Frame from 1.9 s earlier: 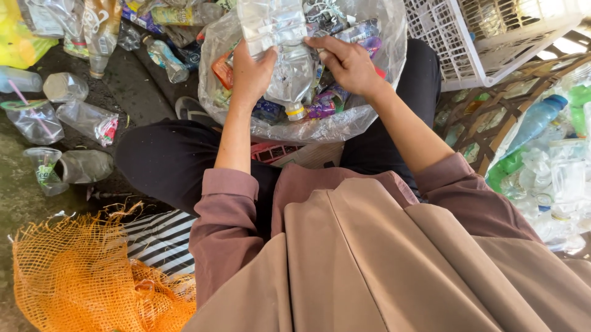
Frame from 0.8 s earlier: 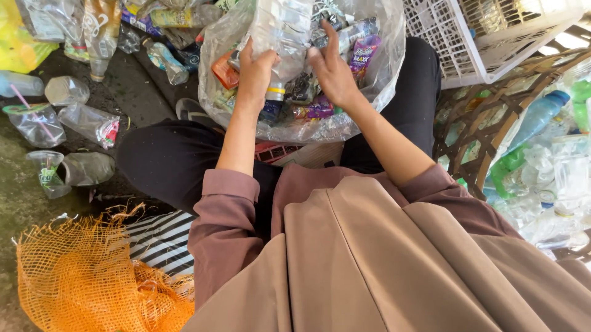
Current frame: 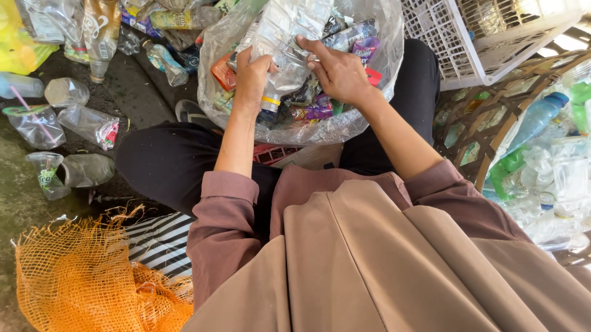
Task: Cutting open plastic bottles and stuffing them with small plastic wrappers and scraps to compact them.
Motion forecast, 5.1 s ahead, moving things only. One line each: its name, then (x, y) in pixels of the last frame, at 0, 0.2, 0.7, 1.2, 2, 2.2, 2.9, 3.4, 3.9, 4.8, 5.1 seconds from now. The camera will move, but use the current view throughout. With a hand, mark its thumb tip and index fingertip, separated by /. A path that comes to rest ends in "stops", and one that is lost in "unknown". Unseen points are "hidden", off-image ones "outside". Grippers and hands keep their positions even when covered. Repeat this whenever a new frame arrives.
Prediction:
large clear plastic bottle with yellow neck ring: (287, 39) (291, 39) (292, 36) (291, 37) (292, 41) (298, 47) (297, 47) (299, 54) (311, 35) (275, 30) (272, 32)
red utility knife: (349, 65) (354, 66) (356, 63) (356, 62) (356, 61) (357, 61) (357, 61) (347, 60) (353, 42) (332, 78) (325, 90)
left hand: (268, 64)/(275, 64) (270, 65)/(276, 61) (265, 48)/(272, 45) (275, 44)/(279, 41) (282, 48)/(270, 23) (286, 73)/(286, 35) (284, 70)/(282, 43) (278, 64)/(280, 50) (291, 68)/(266, 5) (253, 42)/(261, 45) (243, 40)/(256, 59)
right hand: (311, 60)/(303, 37) (317, 57)/(306, 37) (319, 52)/(311, 33) (331, 46)/(332, 11) (334, 41)/(327, 14) (325, 42)/(326, 15) (319, 51)/(313, 29) (326, 54)/(335, 21) (334, 27)/(338, 8) (301, 70)/(295, 40) (290, 77)/(283, 48)

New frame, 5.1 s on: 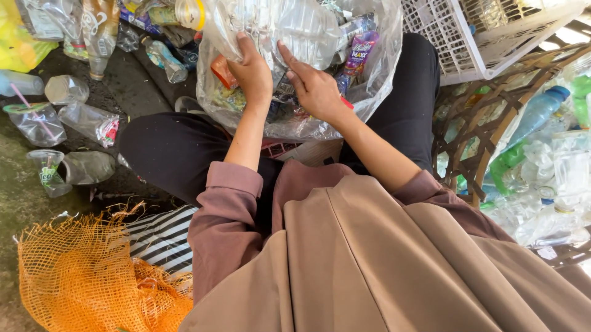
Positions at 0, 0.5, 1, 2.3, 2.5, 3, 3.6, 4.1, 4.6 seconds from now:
large clear plastic bottle with yellow neck ring: (271, 28) (270, 29) (271, 30) (282, 22) (281, 23) (282, 25) (270, 23) (269, 25) (266, 26)
red utility knife: (325, 87) (329, 86) (332, 85) (334, 76) (334, 78) (332, 82) (324, 70) (333, 82) hidden
left hand: (241, 36)/(255, 55) (242, 38)/(237, 39) (245, 39)/(246, 34) (291, 49)/(262, 25) (289, 45)/(263, 28) (278, 40)/(263, 32) (264, 32)/(266, 36) (265, 38)/(251, 33) (262, 39)/(256, 35)
right hand: (290, 74)/(282, 44) (290, 72)/(286, 42) (291, 71)/(288, 41) (298, 58)/(312, 43) (295, 57)/(310, 43) (293, 64)/(304, 45) (312, 66)/(319, 53) (292, 64)/(302, 31) (291, 55)/(283, 33)

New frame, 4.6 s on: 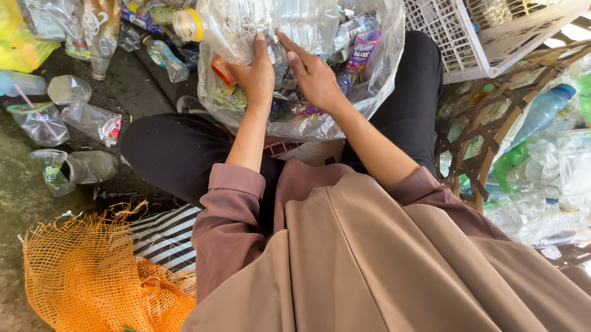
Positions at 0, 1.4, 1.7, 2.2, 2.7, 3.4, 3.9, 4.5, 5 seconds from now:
large clear plastic bottle with yellow neck ring: (264, 25) (254, 21) (260, 22) (274, 26) (270, 22) (274, 12) (277, 12) (272, 19) (262, 21)
red utility knife: hidden hidden hidden (320, 90) (325, 59) hidden hidden hidden hidden
left hand: (260, 38)/(254, 34) (239, 38)/(239, 23) (241, 35)/(233, 24) (254, 29)/(246, 32) (284, 55)/(267, 26) (283, 39)/(264, 20) (264, 37)/(264, 37) (258, 44)/(263, 44) (254, 50)/(258, 48)
right hand: (289, 54)/(281, 32) (285, 65)/(276, 36) (287, 67)/(277, 42) (306, 47)/(297, 34) (305, 34)/(324, 10) (297, 43)/(294, 6) (292, 57)/(285, 21) (289, 60)/(288, 23) (286, 60)/(279, 29)

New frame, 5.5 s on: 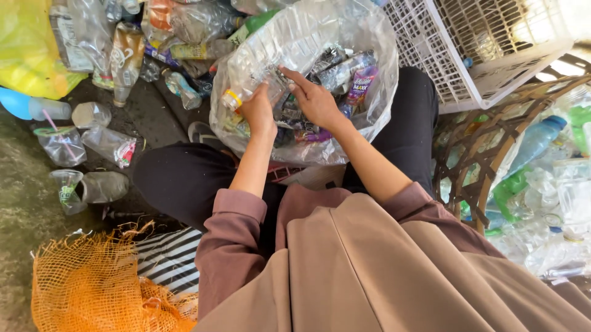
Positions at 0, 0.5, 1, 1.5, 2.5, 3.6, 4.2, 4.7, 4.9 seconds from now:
large clear plastic bottle with yellow neck ring: (275, 51) (287, 45) (272, 67) (272, 49) (285, 76) (259, 63) stops
red utility knife: hidden (338, 89) (341, 92) (345, 95) (336, 86) (329, 117) hidden hidden hidden
left hand: (269, 81)/(264, 83) (278, 77)/(258, 69) (248, 87)/(243, 86) (254, 69)/(225, 61) (297, 64)/(253, 39) (273, 73)/(256, 63) (274, 76)/(275, 79) stops
right hand: (292, 88)/(280, 69) (331, 90)/(326, 66) (342, 86)/(329, 61) (322, 83)/(331, 91) (317, 60)/(317, 60) (316, 83)/(319, 55) (298, 95)/(290, 72) stops

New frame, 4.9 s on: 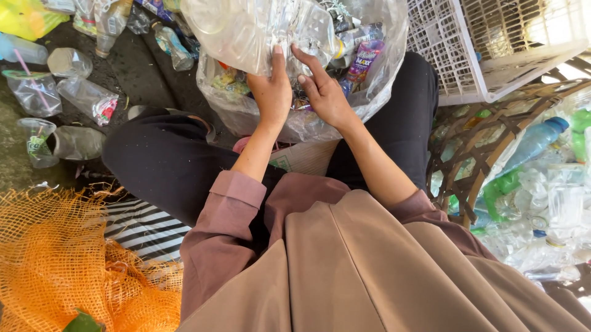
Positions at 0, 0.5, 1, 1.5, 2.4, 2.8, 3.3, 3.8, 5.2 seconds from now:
large clear plastic bottle with yellow neck ring: (259, 34) (257, 29) (247, 27) (259, 28) (264, 31) (259, 34) (264, 48) (261, 50) (260, 24)
red utility knife: hidden hidden hidden (327, 111) (329, 117) (335, 101) (325, 104) (316, 106) (343, 62)
left hand: (278, 51)/(282, 55) (280, 52)/(274, 44) (277, 55)/(262, 46) (288, 56)/(273, 48) (283, 60)/(279, 55) (279, 60)/(270, 53) (285, 78)/(273, 78) (283, 74)/(269, 68) (288, 64)/(264, 50)
right hand: (301, 79)/(295, 48) (299, 74)/(290, 48) (285, 69)/(275, 45) (304, 71)/(293, 44) (304, 77)/(300, 57) (326, 59)/(318, 53) (310, 67)/(301, 92) (305, 83)/(292, 72) (320, 60)/(324, 40)

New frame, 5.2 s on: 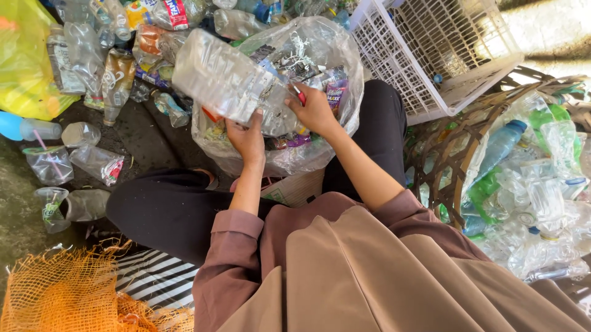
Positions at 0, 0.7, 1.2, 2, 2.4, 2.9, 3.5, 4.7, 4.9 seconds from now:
red utility knife: (305, 102) (294, 119) (294, 119) (295, 120) (289, 126) (292, 123) (297, 119) (290, 127) (288, 131)
left hand: (259, 111)/(237, 102) (252, 117)/(219, 115) (256, 115)/(228, 108) (258, 119)/(230, 106) (253, 115)/(225, 112) (258, 114)/(223, 110) (258, 117)/(222, 111) (260, 117)/(228, 109) (254, 121)/(229, 115)
right hand: (286, 103)/(286, 87) (278, 117)/(280, 104) (279, 116)/(281, 101) (281, 118)/(284, 104) (276, 123)/(279, 110) (279, 120)/(282, 107) (284, 119)/(287, 105) (279, 123)/(280, 109) (276, 128)/(279, 114)

